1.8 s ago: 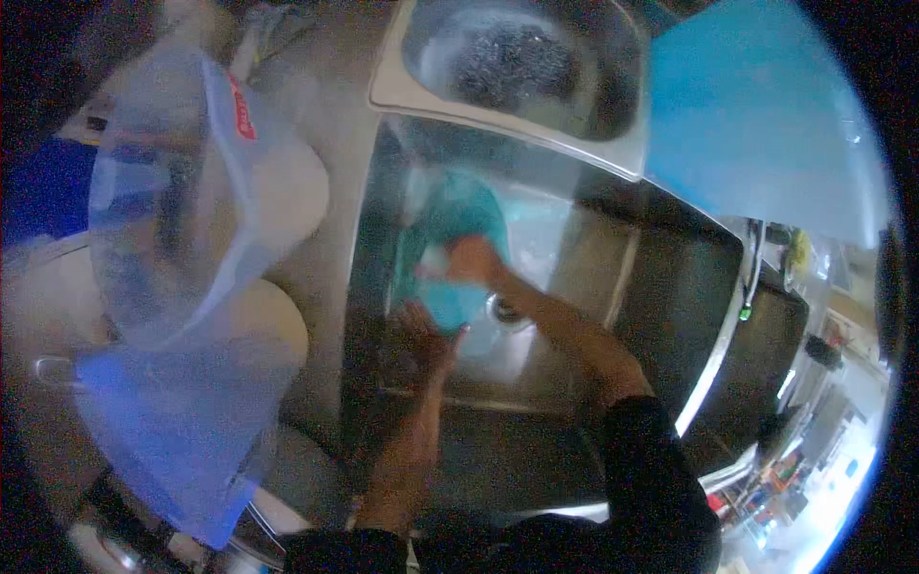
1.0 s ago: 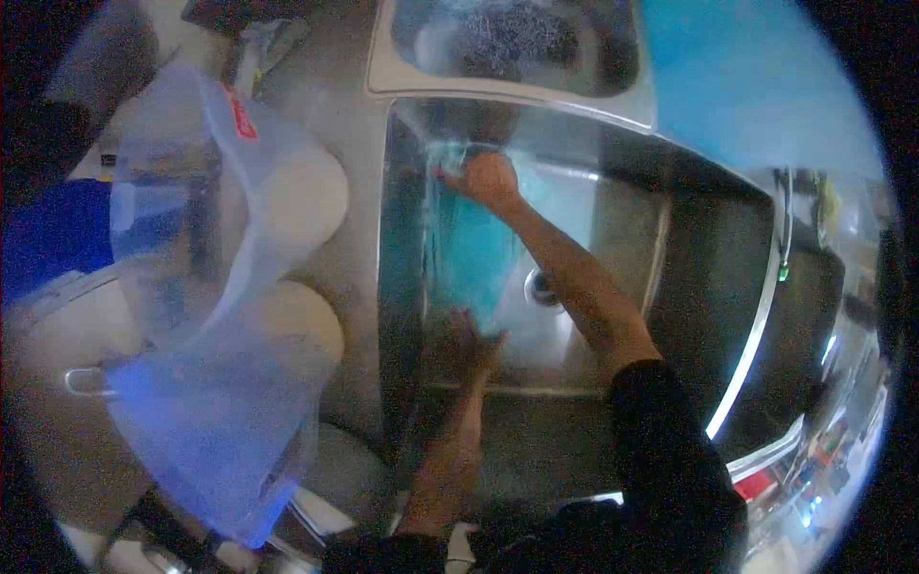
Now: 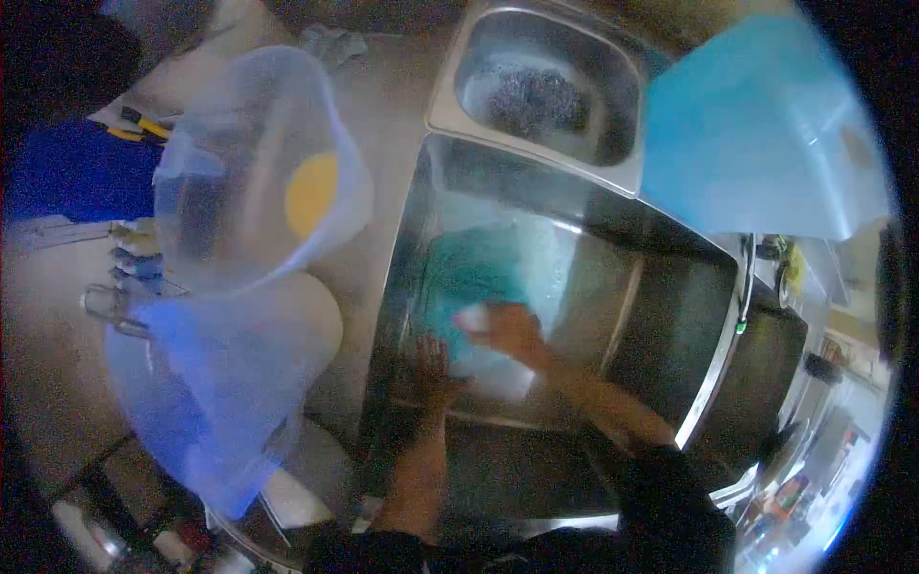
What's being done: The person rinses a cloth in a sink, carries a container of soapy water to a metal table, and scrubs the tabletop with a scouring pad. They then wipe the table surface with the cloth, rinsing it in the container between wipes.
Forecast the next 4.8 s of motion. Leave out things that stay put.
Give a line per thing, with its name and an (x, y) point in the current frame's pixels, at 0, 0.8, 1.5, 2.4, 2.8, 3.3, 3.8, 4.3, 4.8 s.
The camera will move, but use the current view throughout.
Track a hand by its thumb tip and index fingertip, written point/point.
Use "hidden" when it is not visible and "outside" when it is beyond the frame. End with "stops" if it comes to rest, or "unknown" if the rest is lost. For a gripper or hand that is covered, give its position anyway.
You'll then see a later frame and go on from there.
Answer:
teal cloth: (468, 284) hidden hidden hidden hidden (493, 269) (478, 269) (475, 268) (484, 264)
red and white scrub brush: (472, 320) (438, 299) (461, 315) (436, 263) (479, 288) (489, 290) (491, 260) (517, 227) (485, 248)
right hand: (476, 326)/(501, 313) (433, 257)/(460, 243) (467, 317)/(484, 301) (431, 247)/(454, 232) (476, 257)/(505, 241) (502, 290)/(517, 283) (495, 259)/(514, 249) (502, 239)/(528, 238) (490, 229)/(515, 226)

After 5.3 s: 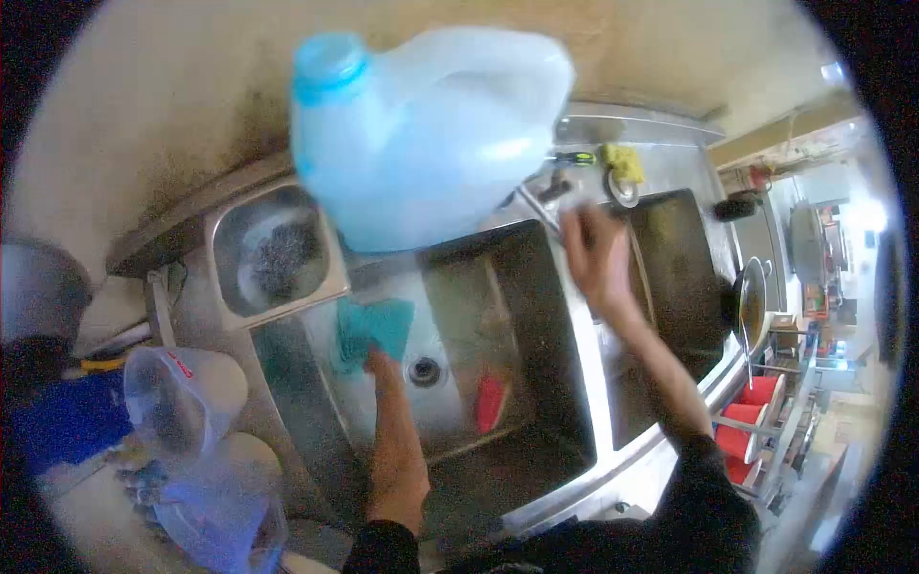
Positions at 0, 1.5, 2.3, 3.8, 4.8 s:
teal cloth: (372, 329) (489, 292) (475, 311) hidden (470, 302)
left hand: (376, 331)/(365, 335) (494, 304)/(494, 275) (479, 268)/(471, 272) (454, 299)/(453, 286) (508, 277)/(490, 286)
right hand: (550, 219)/(555, 229) (472, 291)/(462, 261) (461, 292)/(462, 267) (472, 268)/(448, 270) (470, 297)/(453, 298)

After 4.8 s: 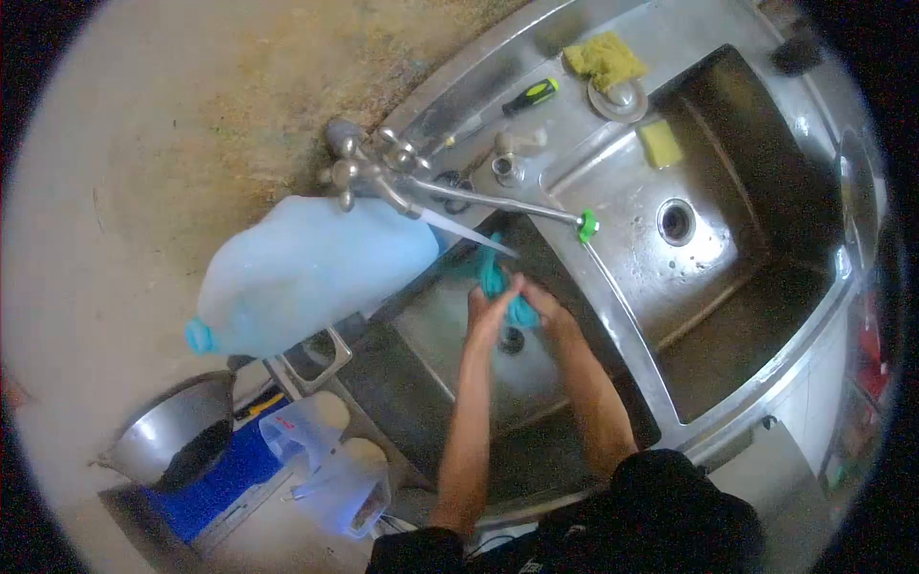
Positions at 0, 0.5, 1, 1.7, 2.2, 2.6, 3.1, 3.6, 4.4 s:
teal cloth: (503, 287) (509, 262) (506, 267) (488, 271) (511, 261) (509, 277) (491, 266) (510, 252) (526, 267)
left hand: (506, 271)/(507, 273) (523, 268)/(516, 249) (527, 251)/(520, 245) (472, 279)/(472, 274) (479, 246)/(494, 238) (469, 274)/(495, 257) (471, 247)/(485, 249) (508, 243)/(498, 234) (506, 254)/(516, 236)
right hand: (514, 272)/(504, 273) (506, 251)/(504, 247) (497, 267)/(505, 256) (517, 256)/(514, 252) (520, 266)/(520, 254) (513, 263)/(508, 242) (521, 286)/(515, 264) (539, 286)/(535, 254) (525, 280)/(518, 247)

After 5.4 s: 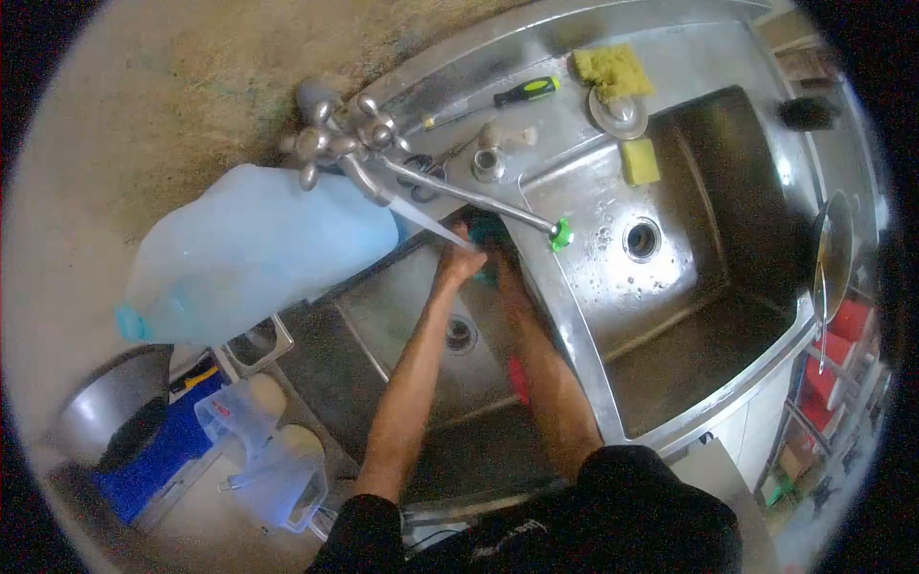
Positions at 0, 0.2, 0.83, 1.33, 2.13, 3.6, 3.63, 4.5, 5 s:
teal cloth: (484, 251) (478, 254) (478, 282) (469, 270) (457, 266) (464, 281) (462, 278) (476, 283) (474, 296)
left hand: (480, 252)/(463, 230) (476, 250)/(455, 220) (457, 258)/(483, 244) (464, 260)/(469, 238) (469, 275)/(455, 282) (448, 268)/(457, 251) (448, 263)/(460, 246) (456, 227)/(470, 221) (462, 249)/(481, 241)
right hand: (505, 243)/(489, 242) (501, 236)/(484, 233) (463, 283)/(453, 278) (464, 255)/(457, 250) (463, 258)/(455, 240) (445, 318)/(435, 290) (445, 315)/(436, 287) (465, 249)/(467, 233) (468, 257)/(473, 239)

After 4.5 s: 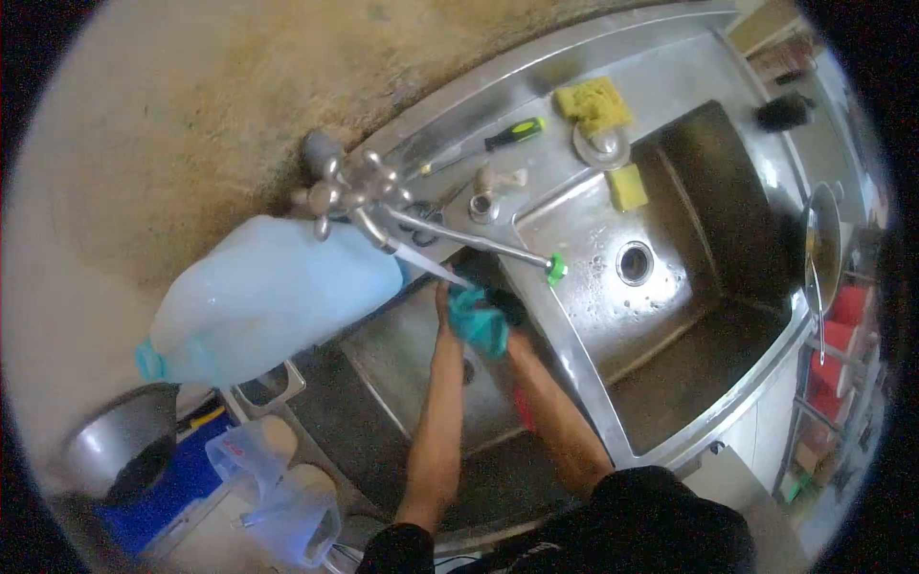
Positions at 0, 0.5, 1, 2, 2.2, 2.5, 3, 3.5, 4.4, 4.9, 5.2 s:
teal cloth: (478, 320) (477, 332) (459, 328) (456, 308) (467, 300) (450, 295) (447, 301) (447, 315) (469, 303) (473, 302) (469, 311)
left hand: (456, 267)/(469, 260) (462, 288)/(480, 278) (470, 292)/(461, 292) (462, 280)/(469, 278) (470, 277)/(477, 273) (460, 274)/(468, 271) (434, 307)/(443, 287) (425, 315)/(426, 273) (455, 315)/(463, 296) (454, 304)/(462, 286) (479, 291)/(472, 275)
right hand: (465, 287)/(466, 271) (469, 295)/(472, 277) (465, 295)/(466, 274) (465, 309)/(472, 285) (465, 313)/(474, 287) (452, 304)/(458, 289) (463, 301)/(460, 275) (459, 332)/(460, 297) (477, 301)/(482, 281) (486, 292)/(481, 280) (492, 288)/(481, 279)

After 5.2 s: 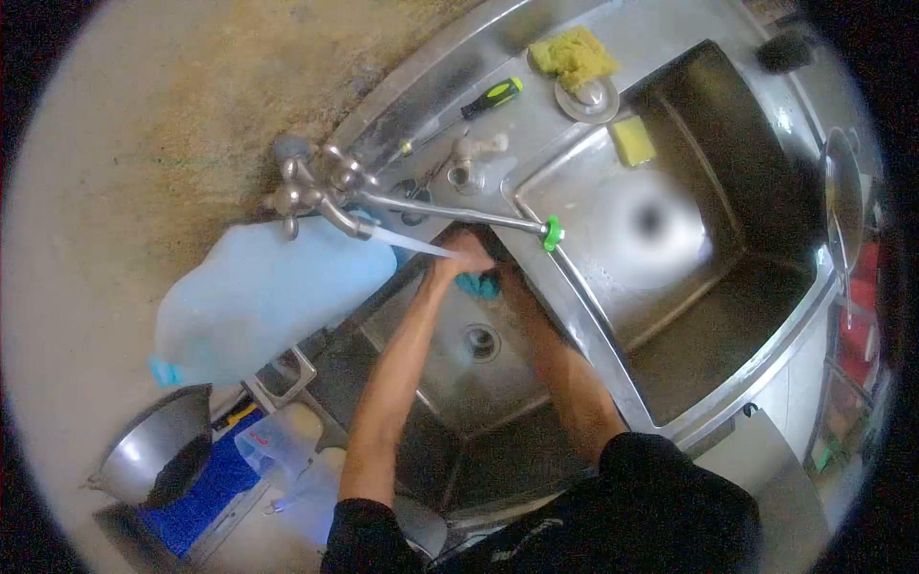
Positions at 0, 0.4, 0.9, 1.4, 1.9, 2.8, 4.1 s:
teal cloth: (478, 283) (494, 279) (484, 278) (486, 299) (466, 350) (492, 386) (487, 439)
left hand: (484, 262)/(478, 246) (471, 265)/(460, 246) (472, 284)/(469, 259) (463, 294)/(479, 258) (428, 341)/(459, 312) (494, 433)/(491, 439) (473, 444)/(476, 417)
right hand: (499, 258)/(489, 249) (504, 254)/(488, 248) (506, 252)/(483, 248) (501, 280)/(469, 287) (459, 324)/(436, 352) (490, 411)/(488, 404) (489, 467)/(475, 430)

